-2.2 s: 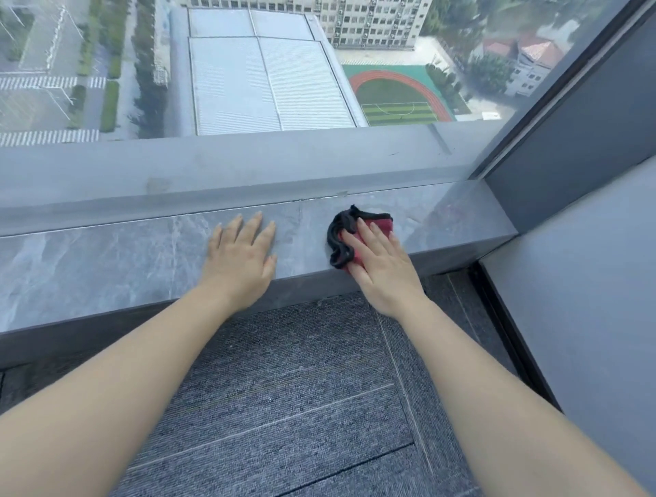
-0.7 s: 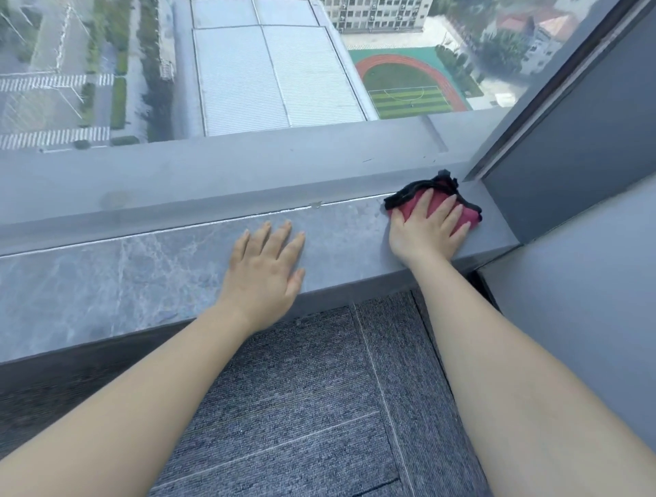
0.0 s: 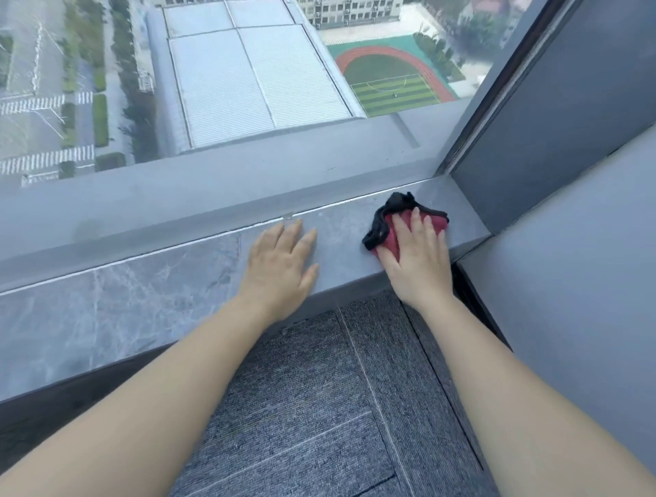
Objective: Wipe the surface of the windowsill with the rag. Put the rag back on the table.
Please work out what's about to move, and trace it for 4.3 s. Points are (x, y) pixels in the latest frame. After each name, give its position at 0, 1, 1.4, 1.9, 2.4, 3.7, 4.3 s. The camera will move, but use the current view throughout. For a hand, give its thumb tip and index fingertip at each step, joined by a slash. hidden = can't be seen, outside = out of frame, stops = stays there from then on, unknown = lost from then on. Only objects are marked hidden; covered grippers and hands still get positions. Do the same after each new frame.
red rag with black trim: (404, 224) (423, 215) (395, 204) (451, 217) (435, 189) (132, 331) hidden
left hand: (318, 257)/(313, 222) (325, 251)/(320, 215) (328, 258)/(321, 220) (331, 259)/(320, 222) (323, 252)/(310, 224) outside/(59, 316) unknown
right hand: (378, 242)/(394, 211) (391, 230)/(419, 203) (372, 219)/(386, 189) (425, 235)/(447, 206) (419, 202)/(440, 176) (155, 223)/(21, 284) unknown

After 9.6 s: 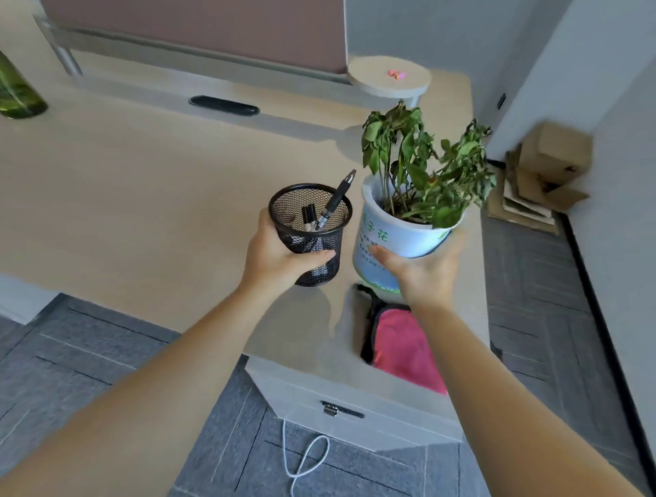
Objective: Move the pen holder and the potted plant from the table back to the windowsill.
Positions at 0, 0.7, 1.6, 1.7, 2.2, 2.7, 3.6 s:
black mesh pen holder: (311, 234) outside hidden hidden hidden hidden hidden
left hand: (336, 258)/(298, 213) outside unknown

